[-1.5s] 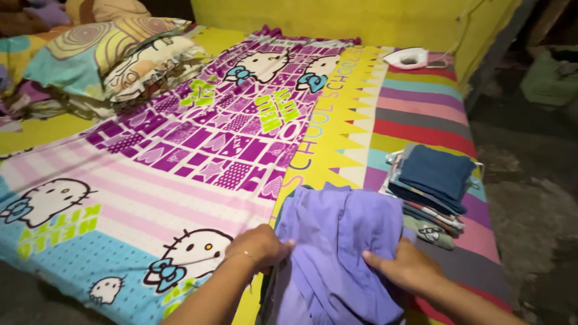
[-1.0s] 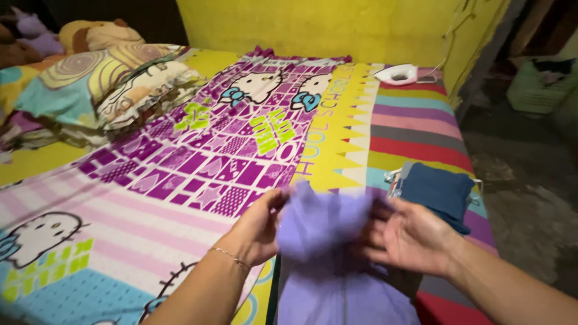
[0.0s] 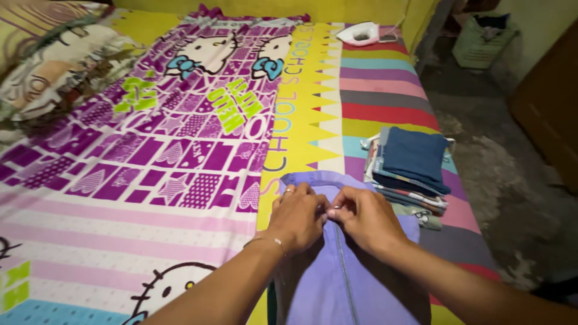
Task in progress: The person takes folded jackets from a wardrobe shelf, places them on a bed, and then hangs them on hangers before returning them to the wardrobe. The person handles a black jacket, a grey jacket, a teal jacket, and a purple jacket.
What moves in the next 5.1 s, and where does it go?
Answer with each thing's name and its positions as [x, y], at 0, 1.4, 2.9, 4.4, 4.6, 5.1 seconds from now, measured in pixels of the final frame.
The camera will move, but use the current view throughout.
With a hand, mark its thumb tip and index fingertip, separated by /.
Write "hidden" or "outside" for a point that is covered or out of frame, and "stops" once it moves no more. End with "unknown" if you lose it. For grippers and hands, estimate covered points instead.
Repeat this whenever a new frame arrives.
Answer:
purple zip-up jacket: [341, 262] [337, 237] [340, 246] outside [366, 243] [366, 243]
left hand: [326, 218]/[326, 210] [332, 238]/[305, 203] [285, 218]/[297, 223] outside/[258, 324] outside/[285, 297] outside
right hand: [331, 213]/[339, 212] [338, 281]/[357, 257] [399, 217]/[367, 218] outside outside outside

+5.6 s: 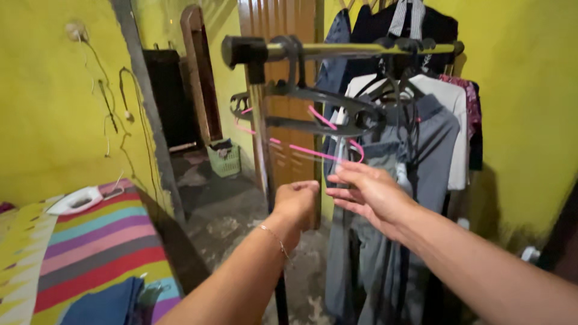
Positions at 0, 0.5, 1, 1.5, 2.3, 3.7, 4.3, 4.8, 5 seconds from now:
black plastic hanger: [303, 108] [316, 104] [326, 97] [331, 191] [263, 241] outside outside outside outside
left hand: [315, 184]/[320, 187] [301, 133]/[310, 143] [310, 122]/[313, 127] [306, 187]/[309, 190] [247, 274]/[252, 264] outside outside outside outside
right hand: [342, 171]/[338, 164] [355, 128]/[350, 140] [373, 129]/[364, 135] [364, 235]/[354, 237] [286, 286]/[279, 281] outside outside outside outside

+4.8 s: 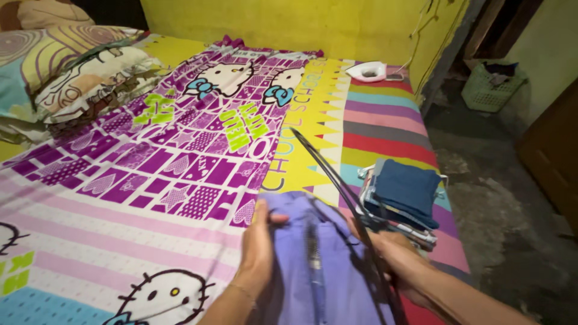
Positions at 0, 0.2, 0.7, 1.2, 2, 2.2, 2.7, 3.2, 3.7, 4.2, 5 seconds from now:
purple zip-up jacket: [321, 266] [336, 257] [333, 279] [286, 304] [302, 305] [311, 297] [298, 299] [304, 301] [314, 317] outside outside
black plastic hanger: [361, 230] [355, 239] [377, 230] [340, 226] [351, 254] [360, 262] [366, 277] [375, 270] [389, 291] [327, 287] [289, 244]
left hand: [262, 198]/[289, 215] [327, 229]/[332, 231] [314, 318]/[328, 306] [249, 249]/[257, 252] [302, 265]/[261, 240] [274, 257]/[259, 250] [243, 243]/[246, 243] [254, 238]/[245, 248] [265, 225]/[251, 225] [313, 234]/[297, 231] [259, 251]/[248, 238]
right hand: [355, 224]/[371, 257] [333, 244]/[337, 254] [353, 253]/[359, 258] [324, 231]/[349, 244] [367, 233]/[377, 268] [387, 251]/[399, 285] [389, 269]/[415, 298] [399, 264]/[424, 294] [396, 274]/[422, 301] [340, 274]/[343, 276] [322, 251]/[348, 231]

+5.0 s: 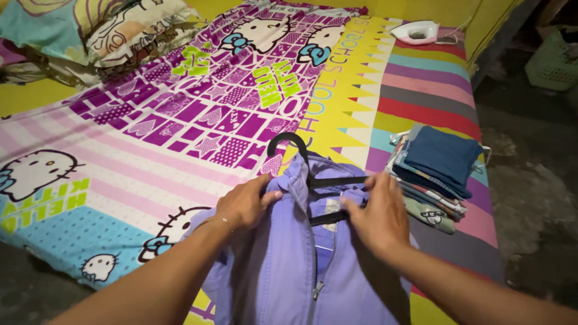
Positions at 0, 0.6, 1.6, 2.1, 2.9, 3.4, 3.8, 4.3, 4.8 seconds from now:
purple zip-up jacket: [303, 253] [303, 262] [315, 252] [317, 251] [316, 260] [315, 265] [317, 265] [316, 274] [322, 274]
black plastic hanger: [310, 188] [299, 194] [312, 197] [324, 167] [329, 205] [323, 236] stops
left hand: [281, 194]/[271, 183] [267, 192]/[266, 187] [276, 200]/[271, 193] [297, 195]/[285, 180] [277, 205]/[271, 203] [269, 218]/[260, 206] [321, 322]/[302, 317] [320, 306]/[300, 299] [332, 275]/[302, 272]
right hand: [342, 199]/[370, 183] [385, 218]/[388, 225] [370, 153]/[377, 149] [379, 209]/[379, 198] [338, 240]/[345, 224] [321, 317]/[325, 297] [319, 297]/[325, 291] [319, 288]/[323, 280] [330, 230]/[337, 229]

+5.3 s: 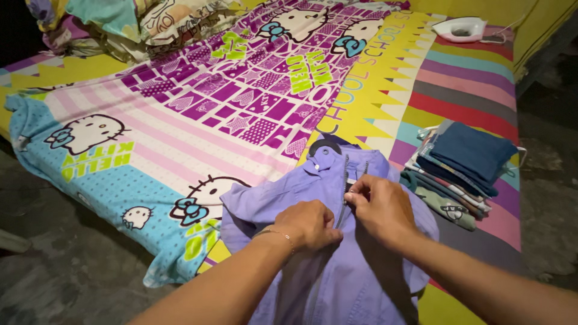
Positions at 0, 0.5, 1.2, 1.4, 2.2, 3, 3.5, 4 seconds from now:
purple zip-up jacket: [330, 242] [333, 234] [331, 236] [328, 234] [323, 232] [318, 307] outside outside
black plastic hanger: [327, 147] [327, 147] [334, 159] [334, 158] [344, 150] [305, 189] [108, 229] hidden
left hand: [337, 237]/[323, 236] [338, 258]/[317, 254] [317, 197]/[304, 176] [323, 188]/[317, 173] [309, 208]/[304, 193] [242, 241]/[263, 205] outside/[74, 275] outside
right hand: [348, 196]/[355, 196] [362, 170]/[369, 172] [379, 191]/[382, 197] [357, 190]/[357, 187] [366, 216]/[365, 175] [450, 291]/[449, 260] outside/[554, 310] outside

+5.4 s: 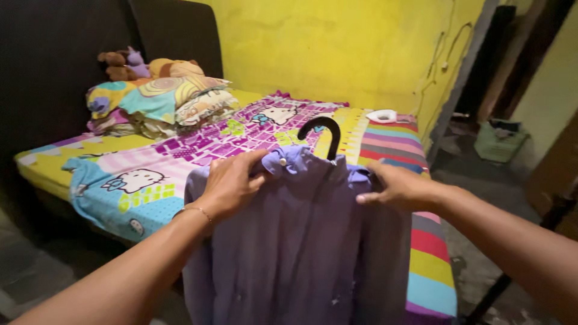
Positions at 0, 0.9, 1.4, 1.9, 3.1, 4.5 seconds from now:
purple zip-up jacket: [298, 239] [400, 306] outside hidden hidden hidden
black plastic hanger: [330, 140] [455, 202] outside hidden hidden hidden
left hand: [265, 178]/[268, 150] [370, 226]/[365, 211] outside outside unknown
right hand: [357, 200]/[359, 176] [488, 281]/[504, 276] outside unknown

